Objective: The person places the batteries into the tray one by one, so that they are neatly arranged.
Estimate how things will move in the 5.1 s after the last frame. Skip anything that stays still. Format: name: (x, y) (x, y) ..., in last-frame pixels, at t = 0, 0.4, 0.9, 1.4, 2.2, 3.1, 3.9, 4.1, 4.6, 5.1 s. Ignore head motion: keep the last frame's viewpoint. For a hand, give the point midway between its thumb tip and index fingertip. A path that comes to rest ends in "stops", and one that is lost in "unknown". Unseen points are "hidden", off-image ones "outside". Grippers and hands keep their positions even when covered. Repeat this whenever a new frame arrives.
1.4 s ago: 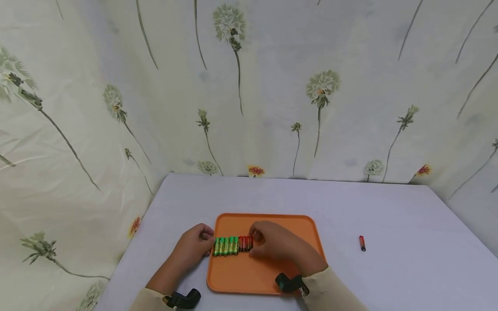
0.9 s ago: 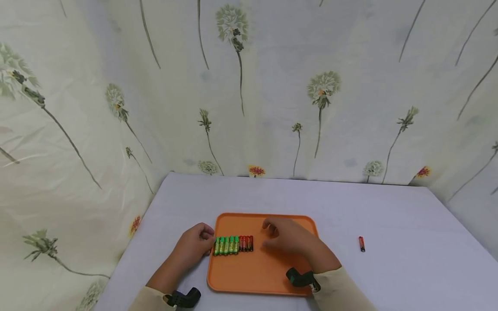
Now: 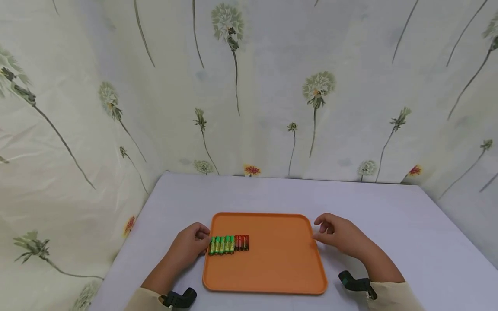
red and black battery: (356, 241) (356, 241) (356, 241) (356, 241) (356, 241) (347, 240) (325, 232) (317, 229) (296, 228) (268, 232)
right hand: (320, 228) (348, 229) (359, 235) (357, 240) (357, 240) (348, 239) (327, 233) (320, 231) (299, 229) (274, 231)

